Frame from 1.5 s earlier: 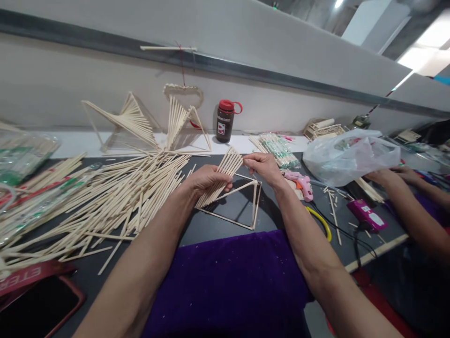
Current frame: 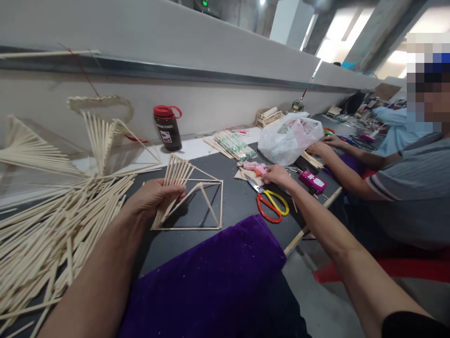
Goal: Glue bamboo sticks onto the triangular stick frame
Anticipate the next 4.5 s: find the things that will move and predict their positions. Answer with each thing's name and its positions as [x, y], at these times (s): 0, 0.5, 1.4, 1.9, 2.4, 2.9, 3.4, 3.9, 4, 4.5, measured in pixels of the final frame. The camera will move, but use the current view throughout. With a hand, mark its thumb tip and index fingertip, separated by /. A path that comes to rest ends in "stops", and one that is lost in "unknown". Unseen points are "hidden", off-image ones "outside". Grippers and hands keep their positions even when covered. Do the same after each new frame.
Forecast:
triangular bamboo stick frame: [188, 193] [187, 194] [185, 200] [185, 201] [184, 202] [185, 201] [185, 201] [186, 196] stops
pink hot glue gun: [256, 169] [264, 140] [222, 167] [219, 169] [218, 170] [217, 170] [228, 163] [263, 160] [263, 165] [254, 170]
right hand: [262, 178]/[266, 181] [270, 152]/[270, 152] [227, 176]/[225, 177] [224, 178]/[224, 181] [223, 178]/[224, 182] [222, 179]/[223, 184] [232, 169]/[232, 169] [265, 165]/[268, 164] [265, 169]/[267, 170] [260, 172]/[263, 173]

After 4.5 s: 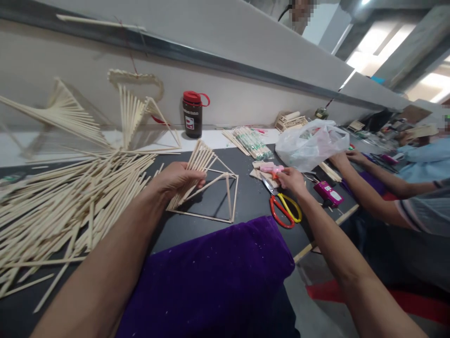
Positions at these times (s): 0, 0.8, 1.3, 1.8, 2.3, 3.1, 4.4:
right hand: [276, 173]/[279, 175] [218, 160]/[215, 160] [215, 157]/[214, 161] stops

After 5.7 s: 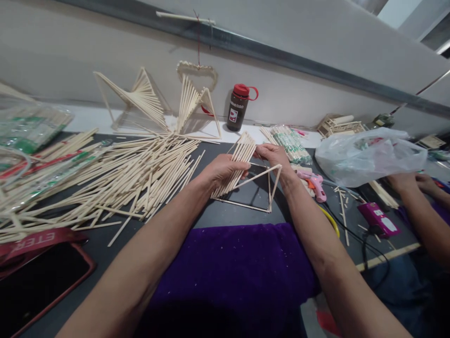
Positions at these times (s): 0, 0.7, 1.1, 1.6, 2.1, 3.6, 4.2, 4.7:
triangular bamboo stick frame: [247, 176] [246, 177] [247, 177] [250, 175] [250, 176] [250, 176] [236, 161] [233, 152]
left hand: [251, 168]/[246, 168] [238, 185]/[237, 187] [241, 186]/[239, 188] [247, 187]/[245, 188] [247, 188]/[243, 193] [248, 186]/[243, 190] [244, 168]/[240, 168] [243, 162]/[238, 161]
right hand: [256, 148]/[254, 151] [255, 149]/[254, 152] [256, 149]/[254, 152] [257, 149]/[257, 154] [256, 149]/[255, 154] [300, 129]/[302, 132] [365, 154]/[368, 157] [350, 185]/[346, 188]

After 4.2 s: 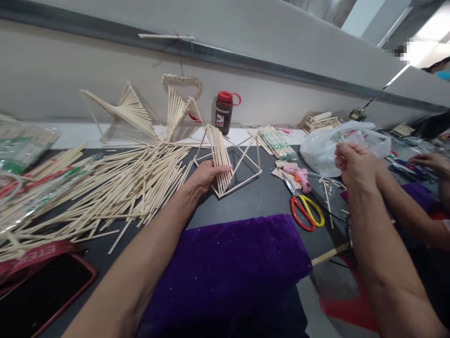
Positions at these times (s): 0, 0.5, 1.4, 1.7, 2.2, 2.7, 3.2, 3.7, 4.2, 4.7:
pink hot glue gun: [298, 175] [298, 175] [312, 160] [339, 139] [276, 177] [272, 195] [260, 200] stops
left hand: [233, 169]/[230, 169] [232, 163]/[228, 162] [233, 164]/[229, 164] [233, 165]/[229, 165] [236, 167]/[233, 168] [241, 170]/[239, 171] stops
right hand: [337, 146]/[340, 148] [330, 175]/[327, 177] [315, 166]/[315, 168] [329, 159]/[330, 156] [279, 190]/[275, 184] [270, 206]/[265, 194] [266, 210]/[263, 190] stops

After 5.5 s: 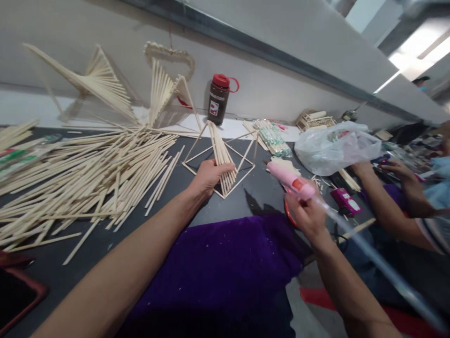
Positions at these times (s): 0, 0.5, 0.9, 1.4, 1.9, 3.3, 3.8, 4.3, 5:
pink hot glue gun: [291, 181] [306, 165] [288, 167] [291, 171] stops
right hand: [287, 196]/[291, 180] [306, 168]/[304, 170] [292, 171]/[293, 170] [248, 173]/[245, 176] [238, 172]/[238, 176] stops

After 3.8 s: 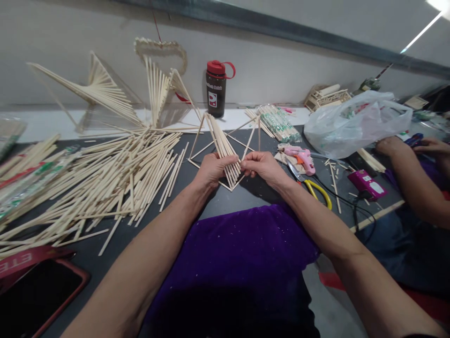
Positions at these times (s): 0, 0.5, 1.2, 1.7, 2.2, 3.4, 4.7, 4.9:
triangular bamboo stick frame: [221, 152] [221, 152] [222, 152] [222, 151] [222, 153] [228, 163] stops
left hand: [240, 158]/[236, 159] [241, 158]/[237, 159] [241, 158]/[237, 159] [236, 153]/[232, 153] [228, 151]/[222, 151] [195, 131]/[193, 134] [242, 217]/[241, 217] [241, 216]/[241, 217]
right hand: [241, 164]/[243, 167] [241, 164]/[244, 166] [242, 162]/[243, 167] [252, 157]/[255, 161] [258, 136]/[255, 135] [267, 165]/[261, 165] [337, 320]/[323, 323] [340, 220]/[334, 224]

